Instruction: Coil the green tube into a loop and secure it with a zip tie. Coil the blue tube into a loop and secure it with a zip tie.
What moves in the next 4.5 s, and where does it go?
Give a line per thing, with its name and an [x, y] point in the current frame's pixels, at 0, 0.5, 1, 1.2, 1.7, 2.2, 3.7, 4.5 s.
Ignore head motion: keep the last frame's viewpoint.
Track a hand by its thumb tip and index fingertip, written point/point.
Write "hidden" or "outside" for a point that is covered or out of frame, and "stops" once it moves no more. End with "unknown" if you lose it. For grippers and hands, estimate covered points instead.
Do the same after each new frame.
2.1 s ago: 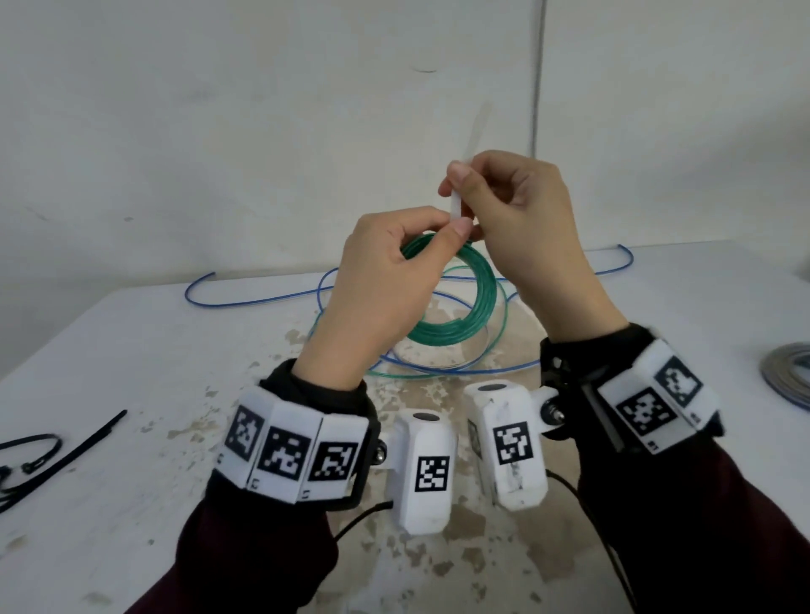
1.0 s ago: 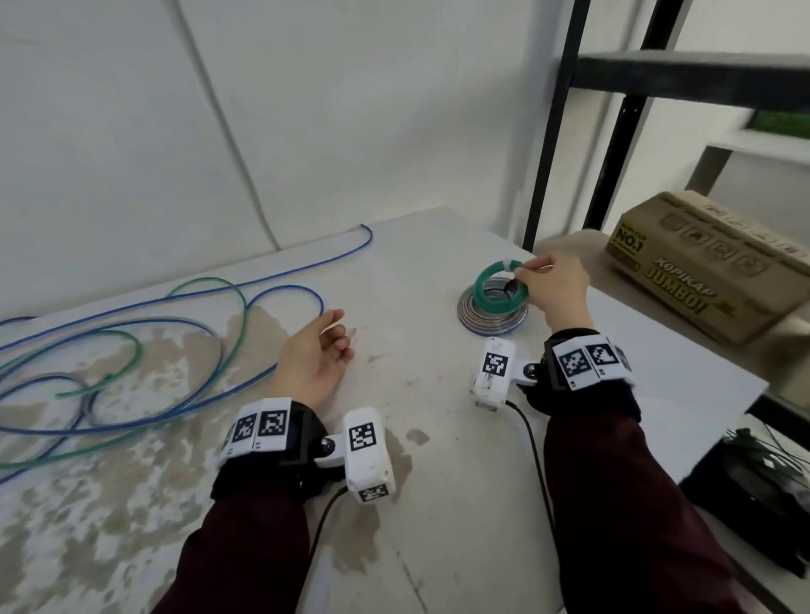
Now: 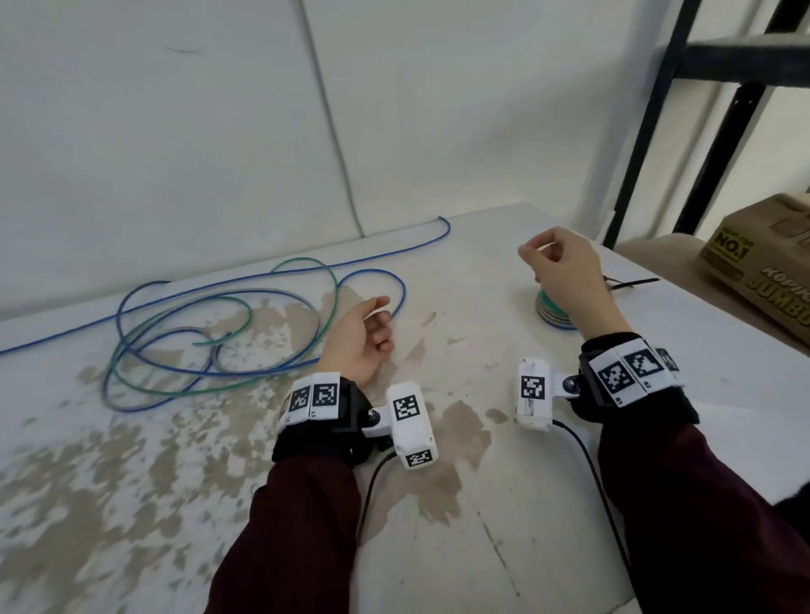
translucent blue tube: [247, 367] [247, 367] [60, 298] outside outside outside [94, 230] [109, 265]
left hand: [378, 303]/[386, 304] [138, 341]/[138, 366] [70, 325]/[27, 274] [80, 296]/[9, 253] outside/[17, 233] outside [118, 193]/[140, 221] [141, 253]/[137, 267]
right hand: [522, 244]/[526, 252] [170, 351]/[180, 341] [101, 298]/[91, 303] [51, 248]/[53, 259] [143, 167]/[123, 168] [101, 226]/[87, 118] [135, 201]/[159, 231] [164, 199]/[167, 250]

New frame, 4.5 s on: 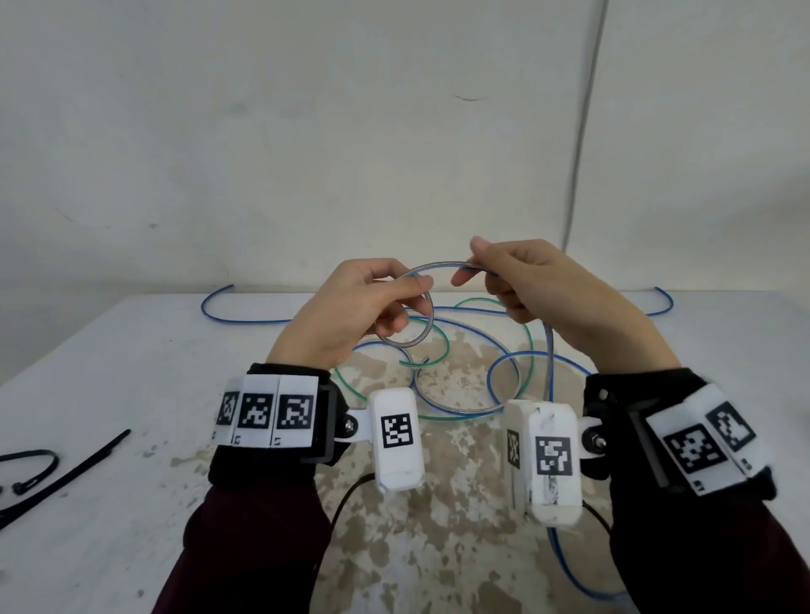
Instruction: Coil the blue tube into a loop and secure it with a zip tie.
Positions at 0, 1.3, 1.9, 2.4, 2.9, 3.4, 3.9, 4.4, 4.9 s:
translucent blue tube: [430, 294] [426, 256] [445, 301] [455, 305] [440, 270] [445, 284] [391, 247] [429, 267] [435, 271]
left hand: [429, 280]/[424, 292] [408, 233]/[404, 242] [429, 265]/[444, 264] [449, 262]/[453, 301] [429, 220]/[430, 260] [426, 242]/[424, 271] [358, 201]/[353, 239] [423, 221]/[409, 259] [412, 227]/[423, 264]
right hand: [470, 236]/[452, 282] [447, 243]/[442, 267] [443, 253]/[455, 293] [463, 247]/[459, 298] [462, 247]/[445, 271] [448, 237]/[433, 278] [430, 282]/[430, 290] [465, 237]/[438, 265] [450, 229]/[449, 268]

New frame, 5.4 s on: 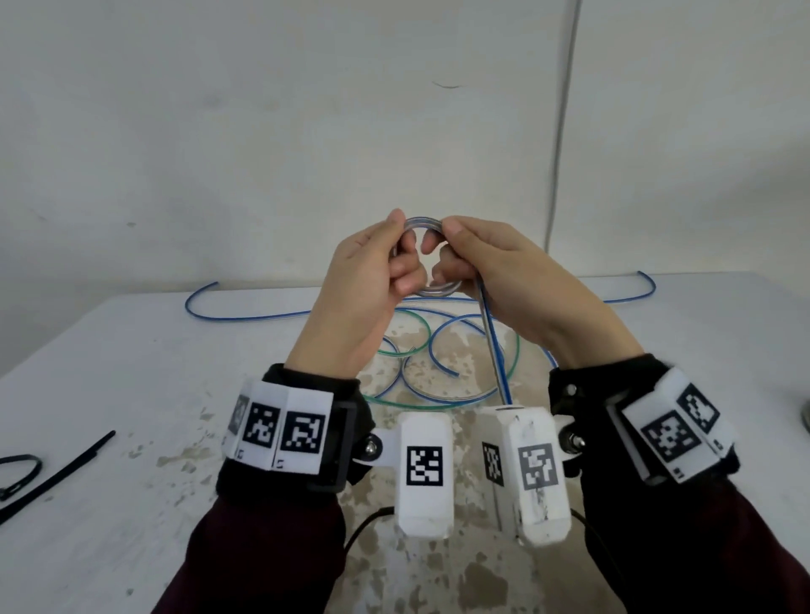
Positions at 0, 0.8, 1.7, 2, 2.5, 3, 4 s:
translucent blue tube: [427, 257] [420, 270] [417, 268] [418, 293] [412, 260] [392, 312] [431, 281]
left hand: [399, 212]/[408, 250] [400, 221]/[408, 255] [400, 214]/[409, 256] [411, 241]/[423, 283] [399, 210]/[402, 252] [395, 270]/[388, 305] [418, 233]/[411, 276]
right hand: [446, 223]/[421, 254] [438, 224]/[428, 259] [426, 219]/[423, 266] [415, 230]/[419, 280] [430, 219]/[416, 259] [396, 250]/[402, 301] [439, 215]/[434, 264]

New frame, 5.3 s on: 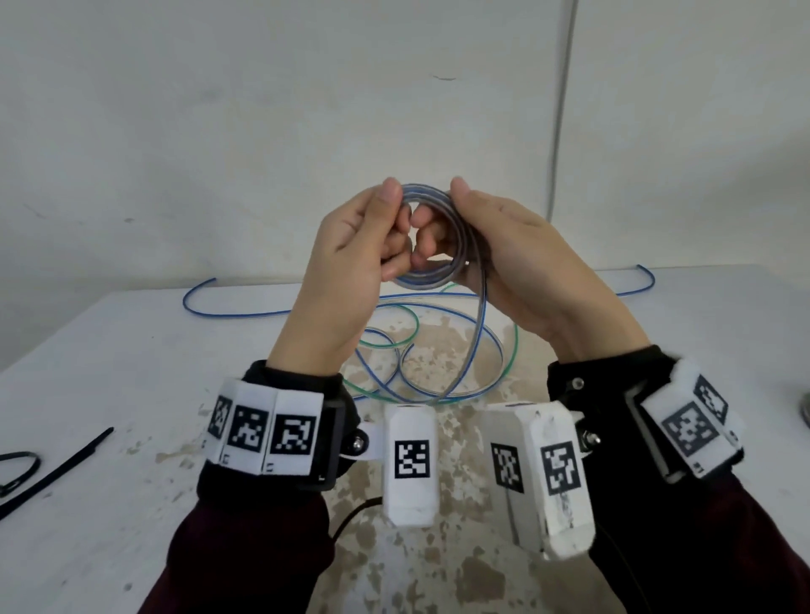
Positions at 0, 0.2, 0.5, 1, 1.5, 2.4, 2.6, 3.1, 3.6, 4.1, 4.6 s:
translucent blue tube: [425, 237] [425, 235] [412, 238] [410, 228] [409, 235] [396, 240] [403, 262] [388, 234] [385, 232] [379, 227] [375, 228]
left hand: [390, 183]/[409, 232] [382, 184]/[400, 231] [372, 186]/[385, 233] [372, 188]/[396, 222] [389, 187]/[400, 235] [378, 189]/[383, 235] [403, 206]/[388, 258] [351, 176]/[360, 224] [350, 173]/[358, 221] [337, 168]/[348, 216] [335, 173]/[352, 216]
right hand: [450, 182]/[413, 224] [457, 187]/[435, 230] [435, 203]/[416, 239] [447, 195]/[423, 225] [437, 192]/[426, 234] [440, 202]/[411, 237] [476, 180]/[455, 212] [428, 196]/[399, 238] [404, 216]/[412, 246] [388, 245]/[393, 233] [419, 205]/[380, 245]

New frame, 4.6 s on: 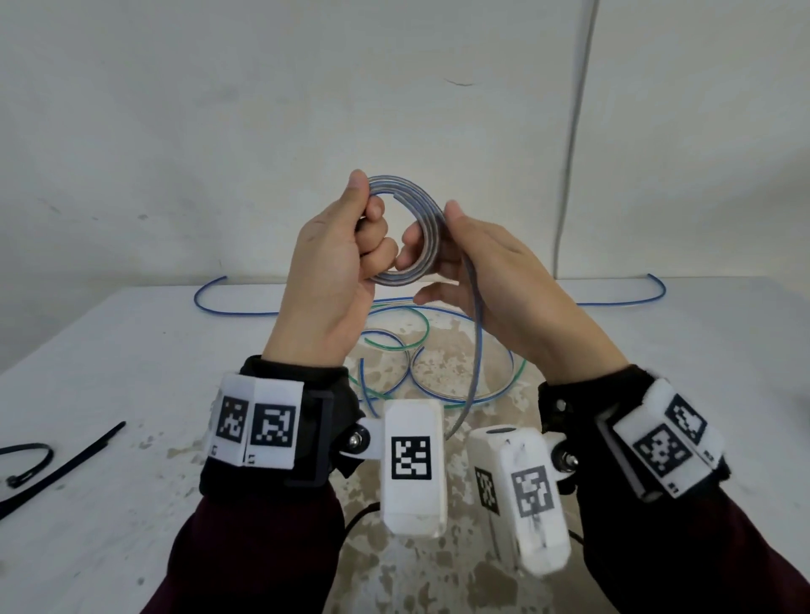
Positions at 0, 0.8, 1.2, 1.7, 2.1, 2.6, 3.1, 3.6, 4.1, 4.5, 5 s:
translucent blue tube: [397, 230] [445, 256] [449, 251] [438, 243] [437, 248] [417, 231] [425, 242] [429, 247] [439, 269] [427, 236] [455, 271]
left hand: [360, 175]/[376, 218] [433, 211]/[442, 246] [437, 201]/[434, 248] [407, 193]/[421, 233] [428, 212]/[428, 241] [394, 189]/[398, 223] [410, 208]/[418, 234] [407, 208]/[417, 237] [422, 232]/[442, 260] [401, 197]/[419, 226] [442, 239]/[452, 264]
right hand: [441, 209]/[402, 246] [466, 203]/[441, 250] [488, 205]/[453, 249] [452, 233]/[435, 241] [445, 236]/[431, 240] [457, 215]/[428, 239] [453, 220]/[443, 245] [463, 205]/[432, 239] [453, 209]/[463, 257] [466, 200]/[432, 234] [462, 210]/[467, 259]

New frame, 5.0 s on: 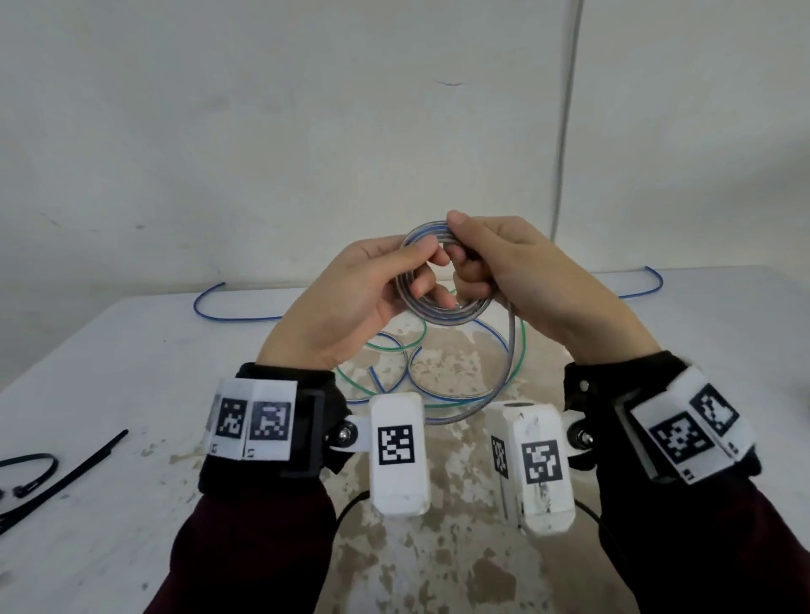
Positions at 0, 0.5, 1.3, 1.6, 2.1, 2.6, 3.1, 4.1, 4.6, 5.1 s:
translucent blue tube: [443, 272] [401, 219] [412, 220] [434, 273] [441, 244] [453, 249] [462, 236] [432, 252] [452, 255] [411, 234]
left hand: [429, 241]/[439, 265] [369, 189]/[388, 218] [377, 195]/[395, 216] [413, 233]/[416, 264] [407, 209]/[415, 241] [433, 228]/[460, 239] [425, 222]/[469, 219] [411, 209]/[423, 241] [428, 216]/[437, 247] [377, 190]/[383, 231]
right hand: [448, 211]/[455, 259] [453, 205]/[413, 210] [458, 194]/[410, 200] [447, 221]/[420, 249] [467, 195]/[439, 234] [475, 191]/[458, 237] [487, 181]/[459, 216] [476, 206]/[442, 247] [472, 192]/[457, 238] [455, 205]/[421, 227]

